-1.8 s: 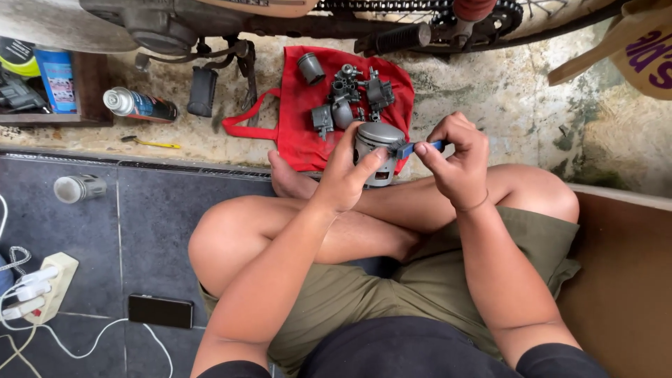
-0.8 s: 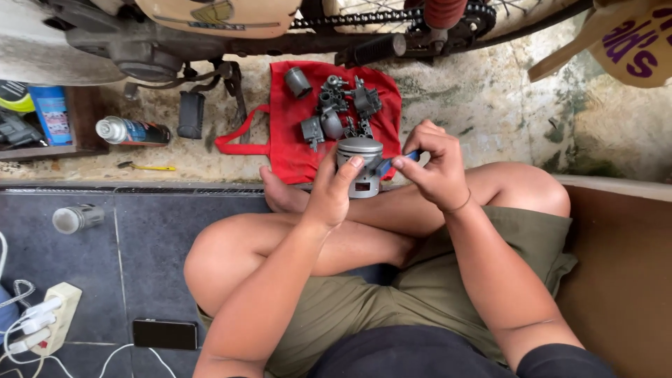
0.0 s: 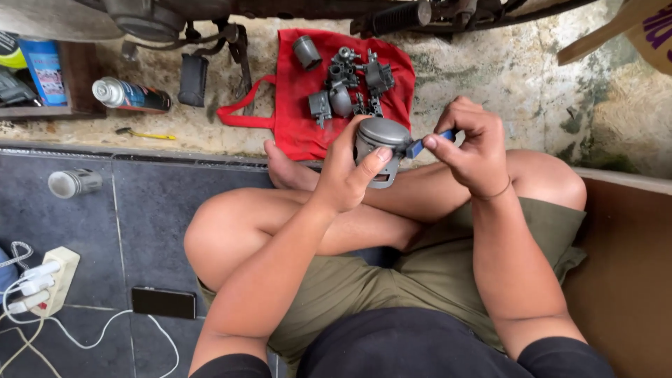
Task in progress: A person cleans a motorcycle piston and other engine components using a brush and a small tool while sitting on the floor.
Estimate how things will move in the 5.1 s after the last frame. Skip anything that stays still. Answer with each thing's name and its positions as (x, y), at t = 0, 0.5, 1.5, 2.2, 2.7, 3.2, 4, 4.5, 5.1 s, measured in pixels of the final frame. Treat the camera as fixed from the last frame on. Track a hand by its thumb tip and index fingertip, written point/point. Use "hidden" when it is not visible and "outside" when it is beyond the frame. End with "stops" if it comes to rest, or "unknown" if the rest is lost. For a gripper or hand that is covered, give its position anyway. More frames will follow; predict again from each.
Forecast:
left hand: (391, 152)/(386, 129) (394, 159)/(384, 133) (391, 152)/(381, 130) (391, 152)/(384, 116) (394, 158)/(379, 114) (405, 161)/(385, 120) (411, 158)/(381, 120) (369, 137)/(379, 116) (380, 146)/(379, 114)
right hand: (419, 134)/(440, 147) (426, 138)/(441, 150) (429, 128)/(447, 139) (408, 139)/(424, 153) (405, 140)/(428, 154) (410, 137)/(432, 154) (408, 139)/(432, 153) (421, 138)/(442, 152) (419, 128)/(433, 146)

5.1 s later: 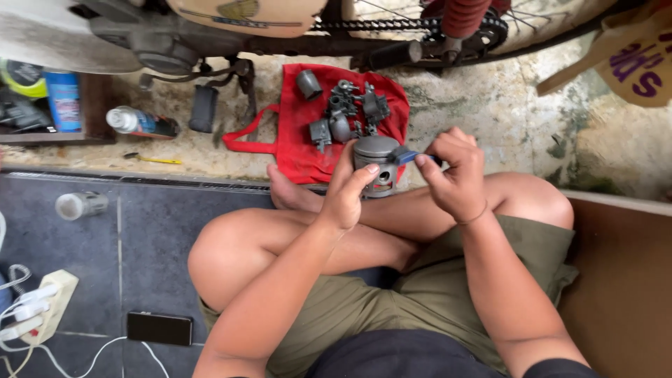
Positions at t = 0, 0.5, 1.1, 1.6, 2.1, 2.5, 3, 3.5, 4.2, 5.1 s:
blue-handled brush: (421, 158) (433, 151) (425, 158) (430, 155) (432, 151) (417, 168) (420, 163) (426, 162) (435, 156) (426, 163)
left hand: (377, 169)/(376, 140) (391, 170)/(386, 142) (408, 180)/(385, 144) (405, 183)/(385, 148) (409, 182)/(385, 146) (416, 184)/(390, 144) (411, 182)/(388, 145) (402, 187)/(385, 146) (397, 191)/(390, 149) (370, 173)/(384, 143)
right hand: (413, 152)/(427, 169) (431, 148)/(443, 166) (418, 154)/(433, 170) (424, 152)/(440, 167) (428, 149)/(443, 164) (408, 164)/(426, 179) (412, 160)/(430, 175) (421, 158)/(437, 173) (428, 154)/(440, 168) (422, 159)/(432, 169)

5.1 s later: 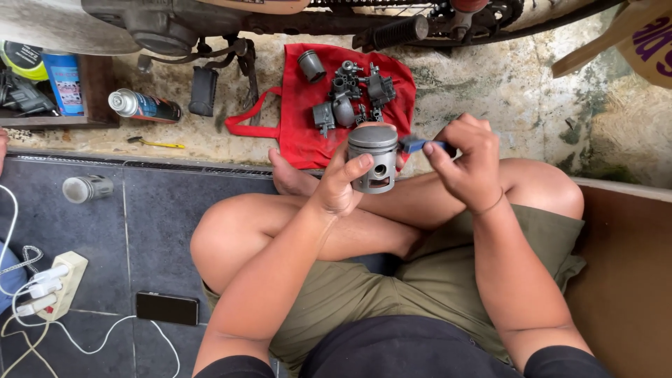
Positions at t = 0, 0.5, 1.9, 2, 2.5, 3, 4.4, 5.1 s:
grey metal piston: (373, 159) (376, 160) (348, 145) (347, 145) (357, 152) (362, 160) (400, 171) (400, 172)
blue-handled brush: (429, 146) (425, 144) (423, 149) (415, 157) (400, 205) (390, 225) (396, 245) (396, 245)
left hand: (371, 157)/(387, 125) (363, 146)/(390, 139) (328, 138)/(350, 124) (329, 140)/(357, 119) (344, 147)/(365, 125) (354, 146)/(370, 136) (400, 167)/(398, 155) (407, 169)/(397, 159)
right hand: (425, 142)/(436, 153) (419, 138)/(428, 152) (430, 155)/(429, 146) (430, 162)/(420, 154) (410, 212)/(409, 203) (384, 227)/(394, 212) (418, 172)/(433, 137) (416, 167)/(431, 143)

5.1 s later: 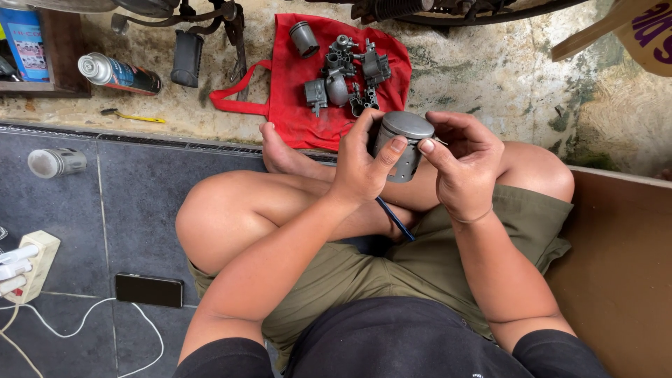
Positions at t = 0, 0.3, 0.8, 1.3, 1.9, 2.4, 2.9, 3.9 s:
left hand: (412, 139)/(400, 130) (412, 155)/(403, 127) (407, 147)/(406, 117) (409, 148)/(405, 117) (395, 140)/(405, 122) (393, 132)/(396, 116) (392, 130)/(397, 115) (419, 151)/(407, 110)
right hand: (418, 141)/(434, 116) (418, 149)/(427, 114) (414, 144)/(425, 110) (413, 145)/(424, 115) (419, 150)/(437, 115) (421, 137)/(428, 135) (430, 140)/(422, 113) (425, 152)/(427, 112)

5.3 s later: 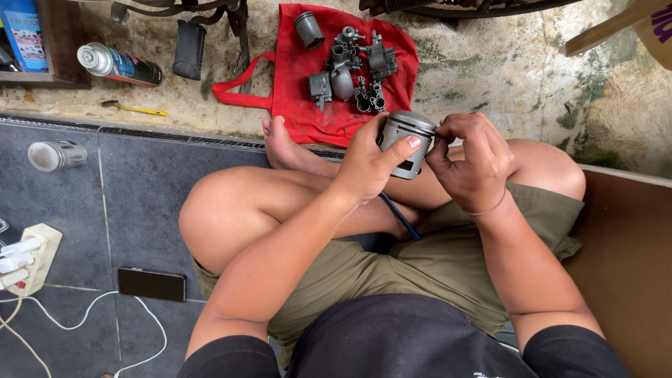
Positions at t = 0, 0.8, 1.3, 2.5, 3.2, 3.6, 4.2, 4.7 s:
left hand: (423, 141)/(412, 129) (428, 147)/(410, 138) (426, 141)/(416, 134) (415, 140)/(415, 133) (422, 150)/(400, 135) (424, 156)/(394, 127) (421, 159)/(395, 126) (422, 152)/(398, 133)
right hand: (443, 126)/(438, 129) (437, 139)/(439, 135) (444, 140)/(446, 134) (446, 144)/(446, 140) (431, 140)/(435, 141) (433, 145)/(438, 138) (428, 147)/(434, 145) (431, 148)/(431, 125)

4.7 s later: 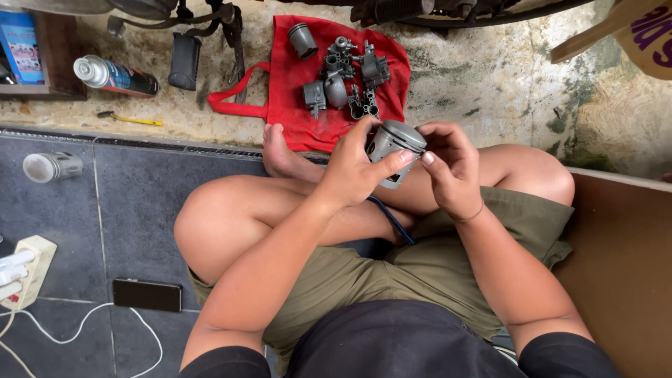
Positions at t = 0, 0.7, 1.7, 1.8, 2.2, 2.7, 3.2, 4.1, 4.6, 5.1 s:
grey metal piston: (395, 152) (390, 147) (384, 148) (392, 150) (399, 145) (408, 158) (407, 149) (403, 145) stops
left hand: (415, 157)/(391, 140) (416, 159)/(381, 132) (404, 150)/(378, 131) (416, 155)/(389, 131) (425, 173)/(391, 120) (418, 187)/(405, 100) (413, 178)/(396, 96) (425, 180)/(406, 126) (420, 172)/(398, 116) (420, 172)/(396, 113)
right hand: (424, 153)/(423, 131) (420, 145)/(423, 136) (433, 149)/(436, 144) (422, 147)/(425, 138) (422, 157)/(419, 107) (421, 179)/(418, 109) (414, 160)/(438, 124) (423, 155)/(429, 149) (409, 160)/(425, 157) (408, 164)/(419, 154)

